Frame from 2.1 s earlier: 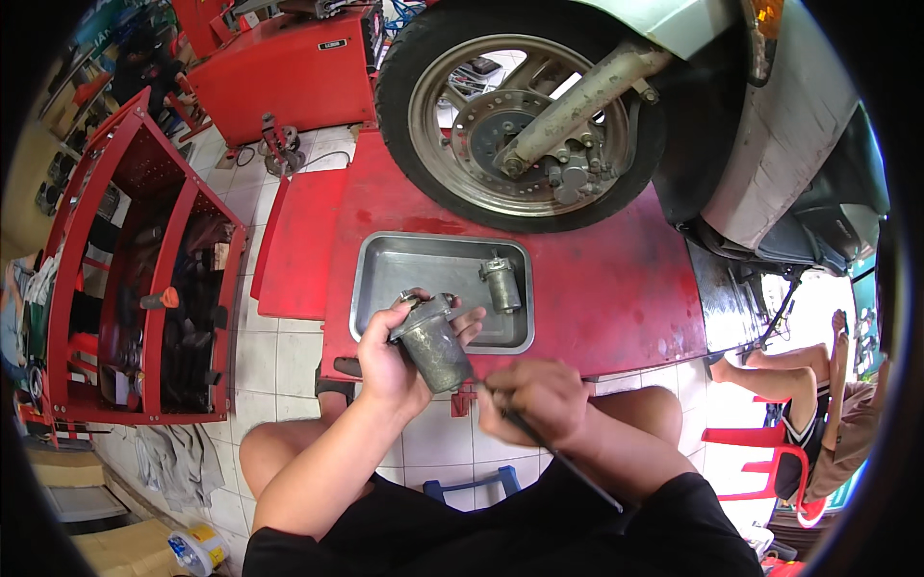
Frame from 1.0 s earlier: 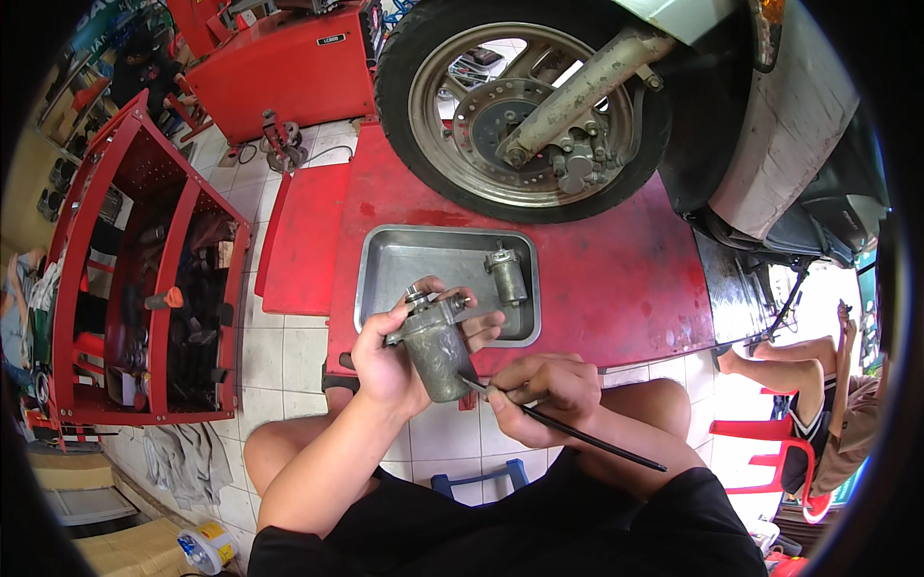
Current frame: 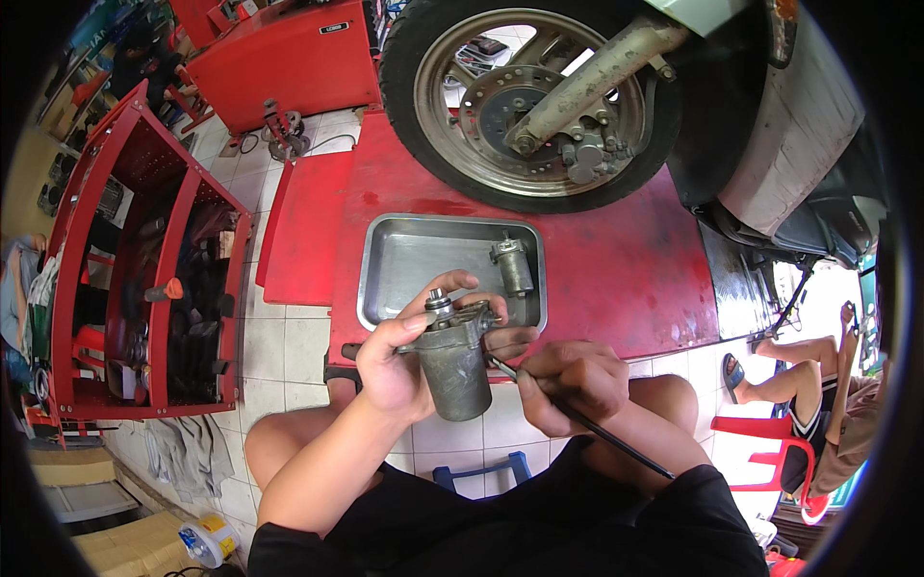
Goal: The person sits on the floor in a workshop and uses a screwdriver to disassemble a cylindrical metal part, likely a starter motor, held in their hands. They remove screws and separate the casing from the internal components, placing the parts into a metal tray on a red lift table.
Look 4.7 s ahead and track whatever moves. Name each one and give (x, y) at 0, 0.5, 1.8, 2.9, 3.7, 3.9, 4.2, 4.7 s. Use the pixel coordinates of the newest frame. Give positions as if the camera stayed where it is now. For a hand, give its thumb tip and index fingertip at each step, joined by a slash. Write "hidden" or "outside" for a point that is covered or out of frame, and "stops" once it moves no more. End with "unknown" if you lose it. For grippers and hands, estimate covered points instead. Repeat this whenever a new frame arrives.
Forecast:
large grey cylindrical starter motor: (452, 364) (449, 356) (449, 360) (440, 340) (442, 337) (449, 347) (441, 347) (436, 343)
long black screwdriver: (577, 415) (572, 445) (572, 442) (537, 424) (556, 425) (550, 429) (556, 437) (562, 439)
left hand: (413, 318)/(475, 277) (408, 310)/(472, 271) (407, 315)/(468, 278) (423, 290)/(461, 283) (423, 288)/(473, 274) (430, 297)/(483, 279) (412, 296)/(480, 274) (402, 293)/(478, 266)
right hand: (523, 376)/(560, 388) (509, 416)/(544, 423) (507, 402)/(546, 411) (476, 397)/(494, 389) (491, 396)/(510, 390) (487, 399)/(505, 392) (495, 401)/(511, 400) (498, 406)/(519, 405)

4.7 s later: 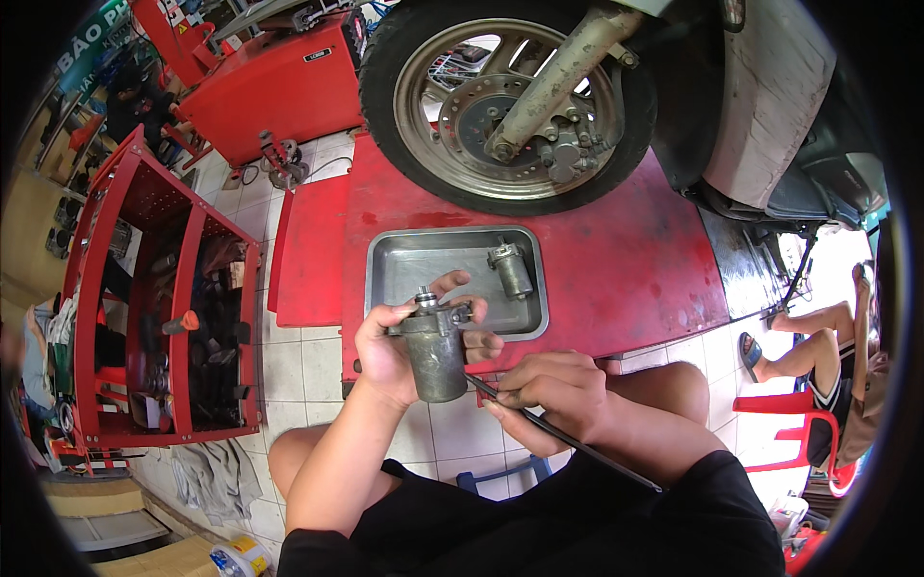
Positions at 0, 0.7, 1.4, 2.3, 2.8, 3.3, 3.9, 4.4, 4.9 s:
large grey cylindrical starter motor: (433, 351) (452, 364) (405, 345) (392, 305) (404, 312) (405, 310) (415, 309) stops
long black screwdriver: (560, 434) (549, 431) (553, 419) (482, 324) (474, 335) (476, 334) (482, 326) (474, 340) (471, 362)
left hand: (396, 307)/(469, 274) (420, 320)/(489, 290) (356, 306)/(435, 265) (359, 266)/(388, 273) (384, 264)/(394, 272) (385, 263)/(395, 272) (397, 270)/(399, 269) (401, 268)/(403, 273) (412, 267)/(430, 276)
right hand: (496, 406)/(515, 403) (492, 405)/(508, 401) (493, 408)/(522, 402) (495, 334)/(491, 354) (483, 340)/(482, 360) (482, 335)/(480, 358) (484, 336)/(494, 343) (481, 350)/(479, 348) (470, 380)/(456, 381)

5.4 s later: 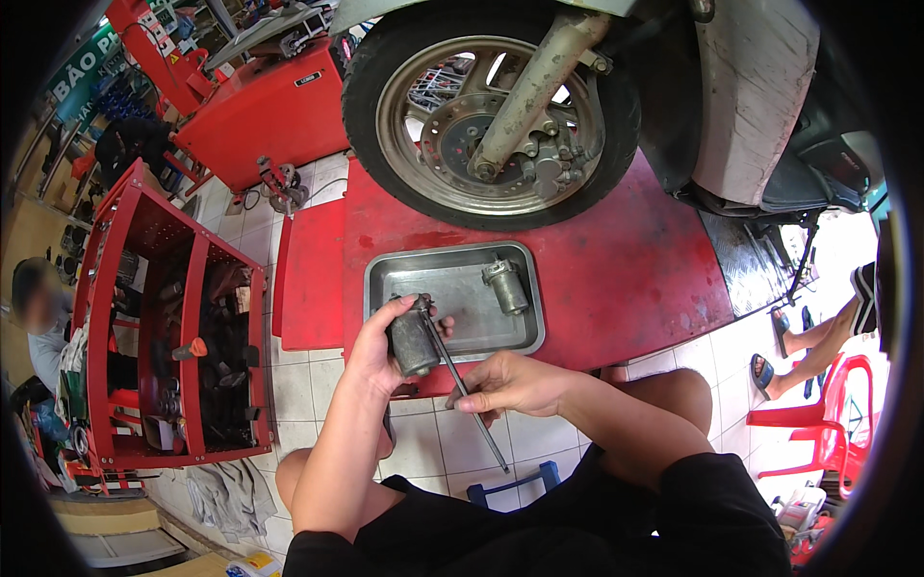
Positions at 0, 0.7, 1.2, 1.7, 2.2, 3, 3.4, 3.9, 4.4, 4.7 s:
large grey cylindrical starter motor: (411, 338) (415, 337) (414, 338) (414, 338) (418, 337) (417, 339) (417, 337) (417, 337) (416, 337) (393, 328)
long black screwdriver: (463, 388) (464, 391) (464, 388) (468, 390) (465, 388) (470, 391) (471, 388) (469, 388) (472, 383) (489, 391)
left hand: (407, 295)/(429, 303) (410, 295)/(433, 302) (411, 295)/(431, 305) (408, 296)/(430, 304) (411, 297)/(431, 305) (413, 296)/(430, 306) (410, 296)/(431, 305) (411, 295)/(428, 304) (410, 296)/(424, 304) (383, 290)/(386, 293)
right hand: (463, 409)/(447, 402) (467, 412)/(453, 405) (464, 408)/(455, 400) (462, 404)/(448, 391) (462, 405)/(450, 395) (465, 400)/(456, 398) (464, 399)/(458, 395) (462, 398)/(456, 394) (462, 391)/(466, 397) (471, 389)/(480, 398)

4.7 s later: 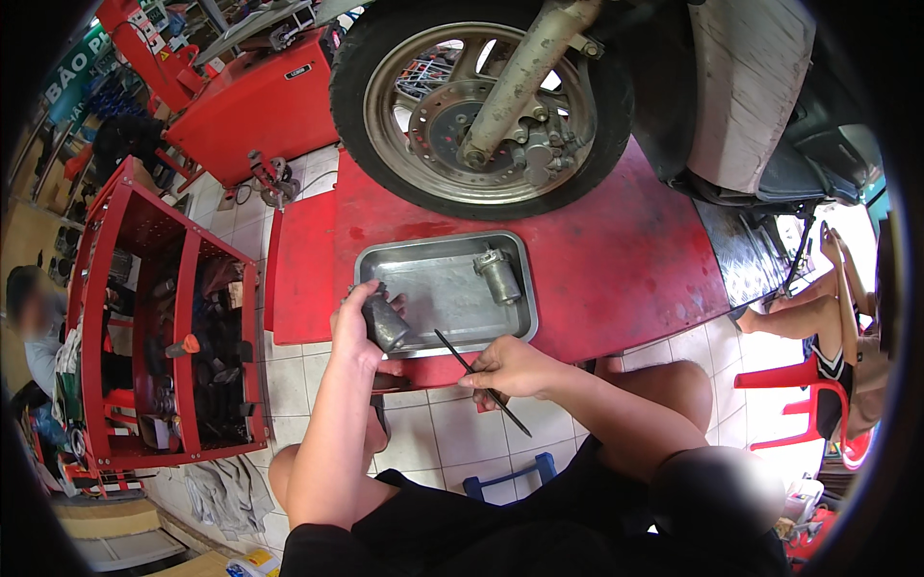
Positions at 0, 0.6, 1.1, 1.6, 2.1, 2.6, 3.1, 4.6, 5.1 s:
large grey cylindrical starter motor: (384, 320) (380, 316) (383, 304) (408, 326) (402, 324) (408, 324) (411, 331) (420, 335) (420, 337)
long black screwdriver: (482, 382) (472, 352) (475, 332) (460, 362) (456, 359) (457, 366) (459, 376) (462, 389) (453, 392)
left hand: (373, 281)/(377, 284) (351, 284)/(374, 280) (322, 275)/(373, 267) (376, 276)/(407, 290) (369, 277)/(399, 290) (377, 280)/(401, 291) (403, 282)/(409, 296) (411, 286)/(422, 306) (410, 287)/(420, 306)
right hand: (464, 381)/(473, 390) (469, 356)/(467, 359) (474, 341)/(464, 340) (461, 367)/(455, 374) (459, 366)/(454, 382) (461, 371)/(450, 386) (463, 402)/(455, 397) (458, 409)/(447, 395) (456, 414)/(440, 396)

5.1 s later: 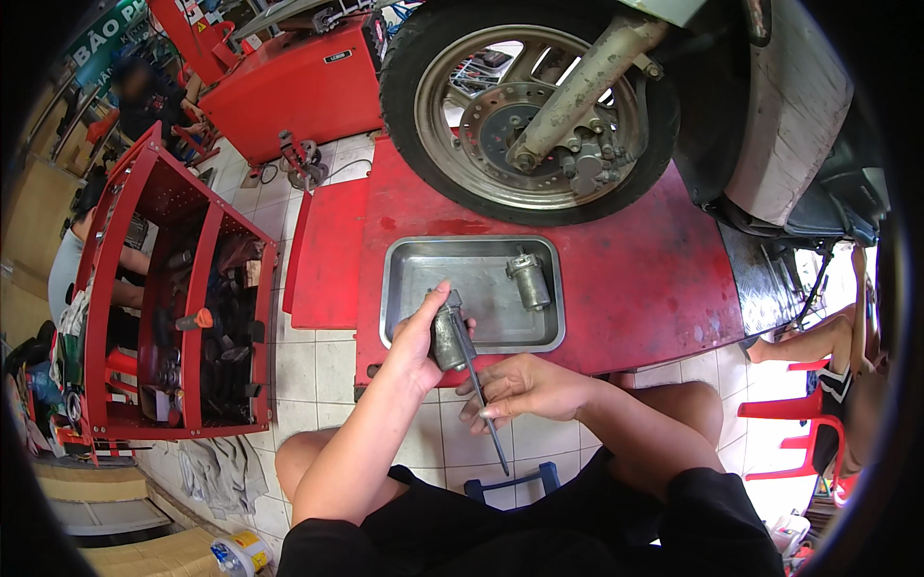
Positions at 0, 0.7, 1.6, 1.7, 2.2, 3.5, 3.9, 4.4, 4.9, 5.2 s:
large grey cylindrical starter motor: (449, 333) (447, 334) (440, 333) (440, 333) (446, 331) (411, 325) (407, 327) (421, 331) stops
long black screwdriver: (479, 392) (482, 399) (472, 399) (475, 407) (480, 406) (491, 379) (538, 341) (540, 344) (509, 344) (504, 331)
left hand: (445, 282)/(451, 302) (441, 283)/(451, 302) (428, 283)/(441, 306) (429, 283)/(442, 306) (439, 281)/(447, 301) (400, 282)/(402, 298) (389, 279)/(396, 291) (404, 282)/(412, 297) stops
right hand: (482, 414)/(465, 395) (478, 422)/(472, 411) (468, 417)/(458, 406) (470, 417)/(455, 405) (482, 422)/(463, 407) (489, 388)/(479, 378) (537, 358)/(534, 347) (541, 360)/(540, 351) (515, 359)/(513, 346) (513, 351)/(510, 332)

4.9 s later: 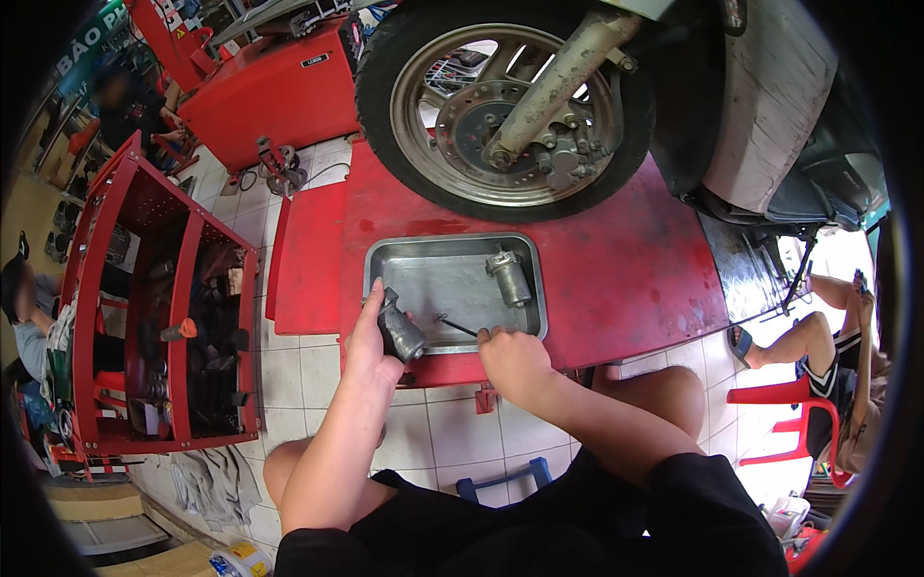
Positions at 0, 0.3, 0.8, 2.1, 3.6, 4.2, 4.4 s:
large grey cylindrical starter motor: (400, 327) (400, 327) (396, 328) (433, 303) (405, 309) stops
long black screwdriver: (491, 342) (486, 329) (481, 332) (485, 326) (467, 354) (456, 368) (460, 355)
left hand: (380, 280)/(388, 295) (378, 279)/(387, 294) (373, 279)/(380, 293) (386, 280)/(427, 270) (362, 272)/(411, 273) (361, 284)/(398, 275) (361, 282)/(392, 278)
right hand: (498, 357)/(496, 343) (496, 348)/(492, 330) (495, 351)/(486, 335) (487, 338)/(483, 319) (475, 360)/(470, 373) (465, 373)/(457, 389) (467, 368)/(458, 375)

